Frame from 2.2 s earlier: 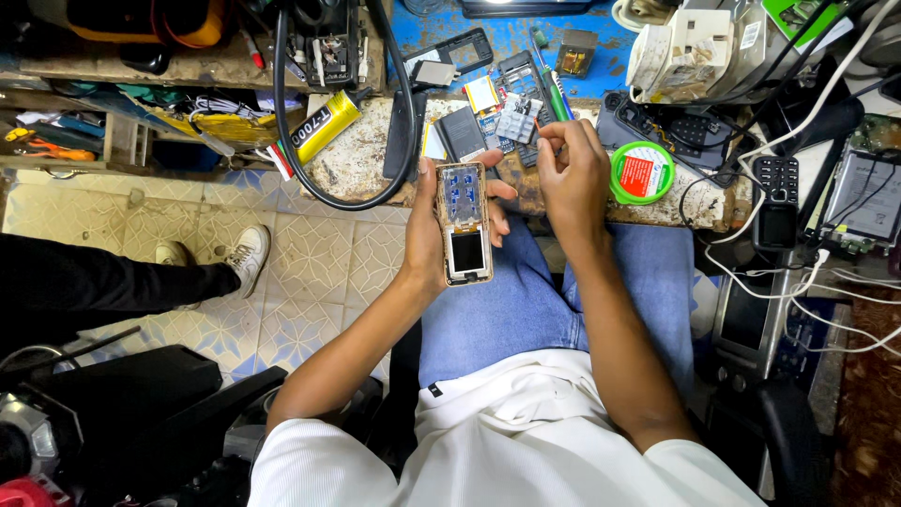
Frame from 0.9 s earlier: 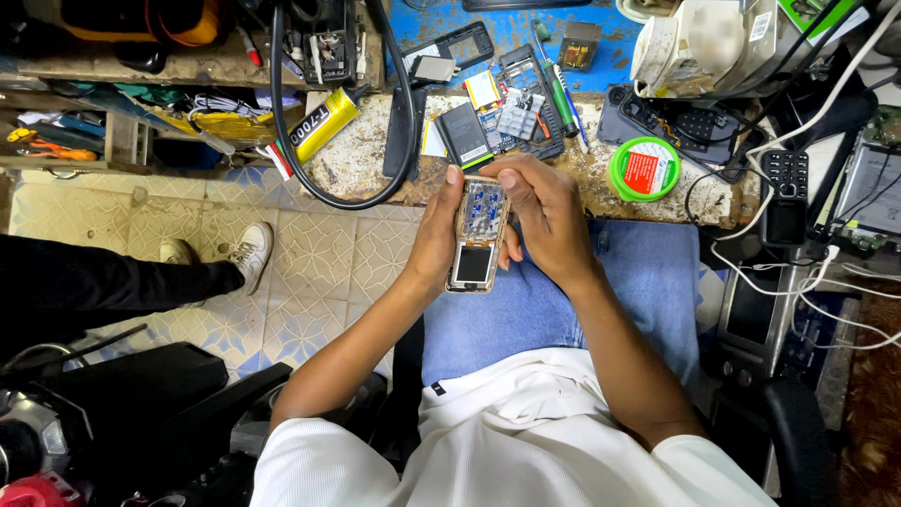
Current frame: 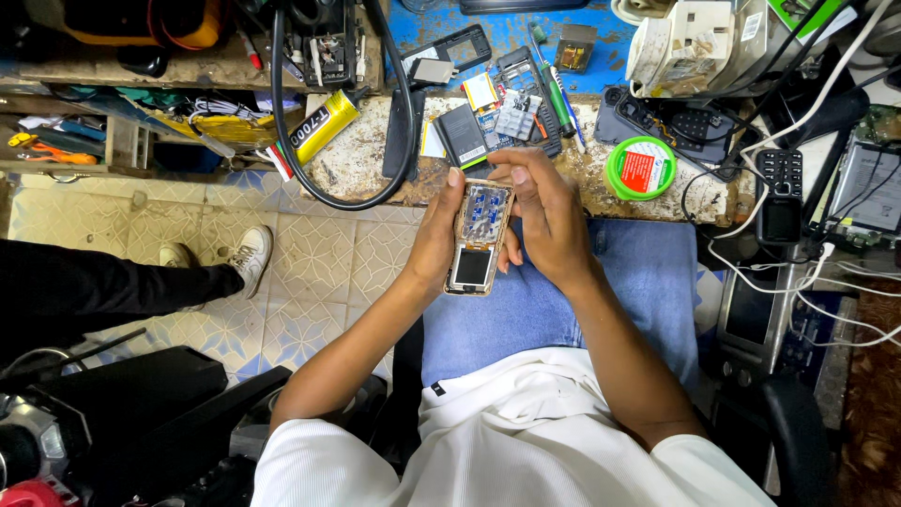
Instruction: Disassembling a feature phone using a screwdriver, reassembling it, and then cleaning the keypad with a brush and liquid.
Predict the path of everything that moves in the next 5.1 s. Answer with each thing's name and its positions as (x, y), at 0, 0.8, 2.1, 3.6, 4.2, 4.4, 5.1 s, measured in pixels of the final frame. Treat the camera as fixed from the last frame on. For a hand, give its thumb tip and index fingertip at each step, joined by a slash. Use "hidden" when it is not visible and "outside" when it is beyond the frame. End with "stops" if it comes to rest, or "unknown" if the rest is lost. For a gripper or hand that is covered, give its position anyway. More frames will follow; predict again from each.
opened gold feature phone: (479, 237) (498, 160) (436, 184) (448, 188) (446, 188) (440, 188) (423, 182)
white perforated keypad membrane: (484, 213) (529, 160) (446, 217) (454, 220) (453, 219) (449, 218) (434, 209)
left hand: (458, 180)/(519, 207) (404, 143)/(488, 142) (396, 165)/(467, 142) (415, 171)/(474, 149) (415, 174)/(472, 149) (410, 172)/(472, 148) (389, 161)/(457, 149)
right hand: (523, 171)/(492, 159) (543, 143)/(556, 128) (452, 218)/(458, 186) (455, 221)/(466, 189) (455, 219)/(467, 187) (452, 219)/(465, 189) (438, 237)/(433, 215)

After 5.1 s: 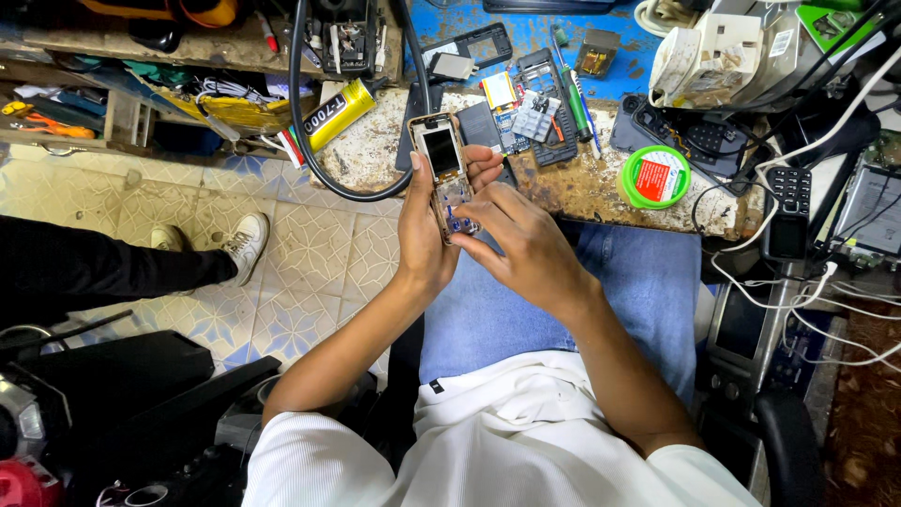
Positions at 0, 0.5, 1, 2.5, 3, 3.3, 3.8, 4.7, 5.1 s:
left hand: (413, 154)/(480, 146) (414, 152)/(481, 150) (421, 154)/(481, 153) (431, 157)/(492, 160) (429, 157)/(490, 161) (425, 157)/(484, 158) (423, 156)/(478, 154) (423, 156)/(482, 155) (428, 159)/(485, 159)
right hand: (457, 234)/(455, 211) (454, 233)/(452, 216) (455, 234)/(451, 223) (459, 239)/(462, 227) (456, 238)/(457, 231) (454, 235)/(451, 230) (462, 226)/(455, 221) (458, 234)/(452, 227) (458, 235)/(456, 228)

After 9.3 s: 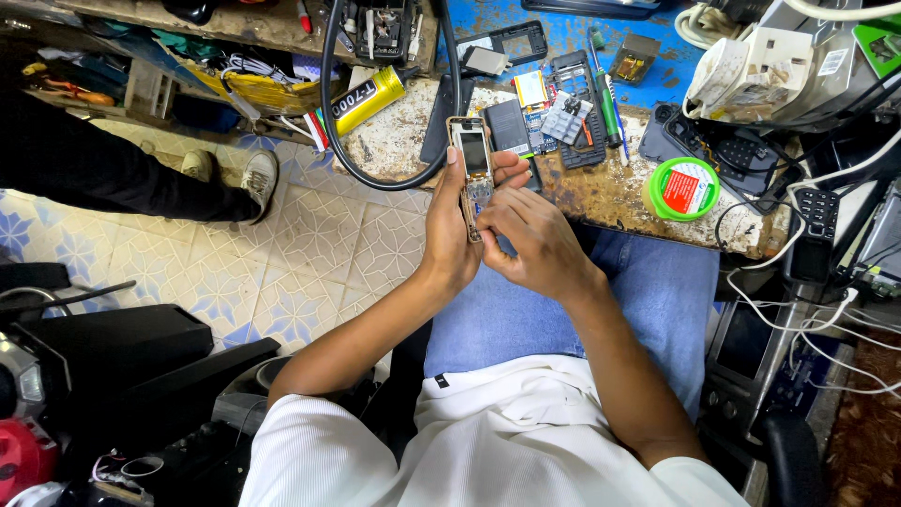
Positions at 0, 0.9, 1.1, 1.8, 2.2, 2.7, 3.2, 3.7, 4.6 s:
white perforated keypad membrane: (477, 201) (477, 202) (477, 202) (478, 203) (481, 211) (510, 203) (563, 199) (584, 182) hidden
left hand: (452, 151)/(510, 157) (450, 153)/(508, 156) (449, 150)/(507, 155) (444, 153)/(497, 150) (443, 149)/(506, 165) (446, 133)/(516, 158) (437, 137)/(501, 129) (440, 134)/(504, 146) (429, 147)/(491, 130)
right hand: (480, 226)/(478, 228) (484, 230)/(474, 228) (476, 231)/(474, 227) (483, 228)/(486, 227) (493, 225)/(499, 228) (527, 218)/(527, 215) (588, 198)/(584, 205) (606, 185)/(604, 180) (545, 135)/(561, 99)

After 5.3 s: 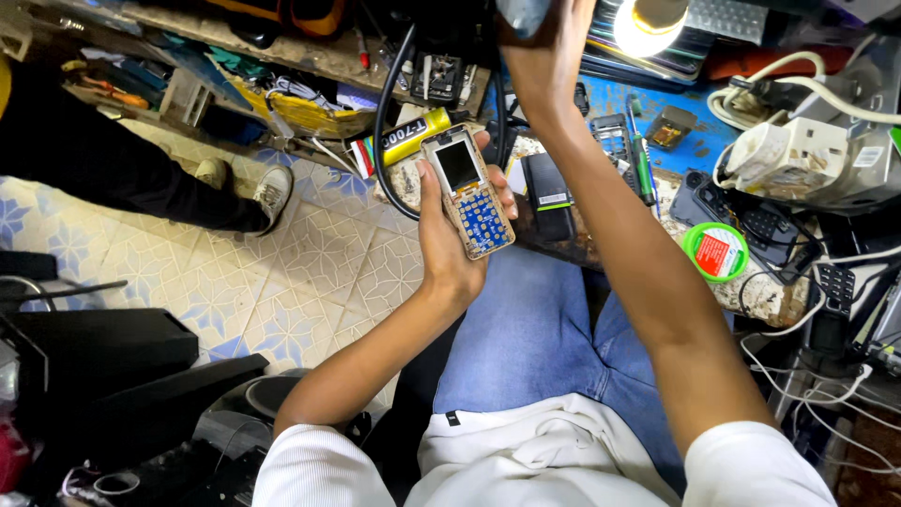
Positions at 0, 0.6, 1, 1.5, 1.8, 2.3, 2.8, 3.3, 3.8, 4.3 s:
opened gold feature phone: (469, 192) (515, 218) (531, 235) (533, 235) (533, 236) (538, 240) (537, 238) (541, 244) (550, 252) (555, 257)
clear plastic bottle with white cap: hidden (688, 212) (706, 241) (722, 256) (726, 255) (736, 242) (730, 269) (713, 270) (720, 255) (722, 256)
left hand: (419, 164)/(484, 137) (471, 182)/(542, 179) (494, 194)/(564, 197) (498, 194)/(567, 197) (498, 195)/(568, 198) (505, 199)/(573, 205) (504, 197)/(572, 203) (509, 200)/(578, 209) (523, 206)/(583, 218) (531, 210)/(582, 217)

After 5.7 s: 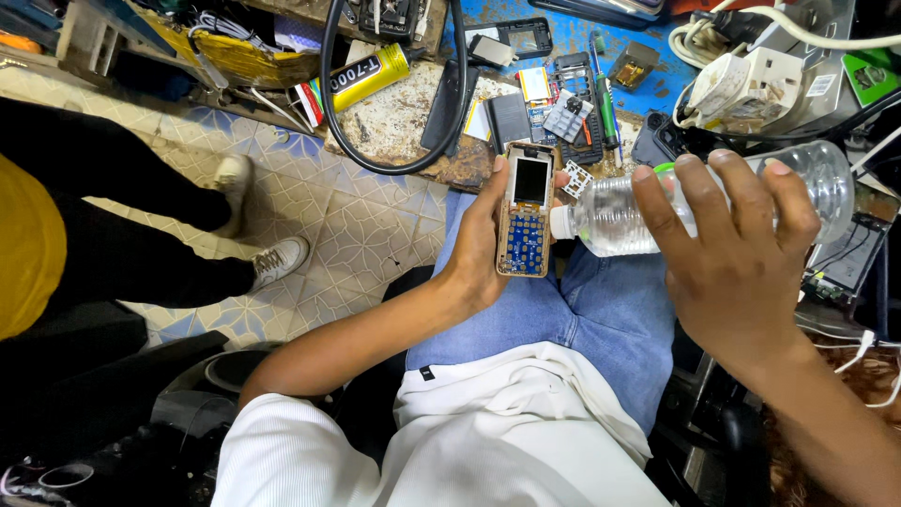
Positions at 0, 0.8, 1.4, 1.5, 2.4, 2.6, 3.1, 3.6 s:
opened gold feature phone: (527, 208) (523, 208) (528, 213) (529, 214) (527, 212) (517, 203) (483, 181) (487, 177)
clear plastic bottle with white cap: (701, 203) (705, 233) (720, 218) (721, 213) (692, 236) (691, 227) (544, 31) hidden
left hand: (502, 159)/(556, 168) (494, 158)/(561, 175) (501, 162)/(567, 179) (503, 164)/(567, 180) (504, 164)/(567, 181) (486, 157)/(551, 170) (438, 142)/(507, 135) (442, 135)/(514, 131)
right hand: (689, 198)/(647, 174) (691, 227)/(649, 206) (709, 213)/(664, 191) (710, 207)/(666, 186) (679, 239)/(636, 210) (685, 240)/(647, 192) (506, 60)/outside unknown

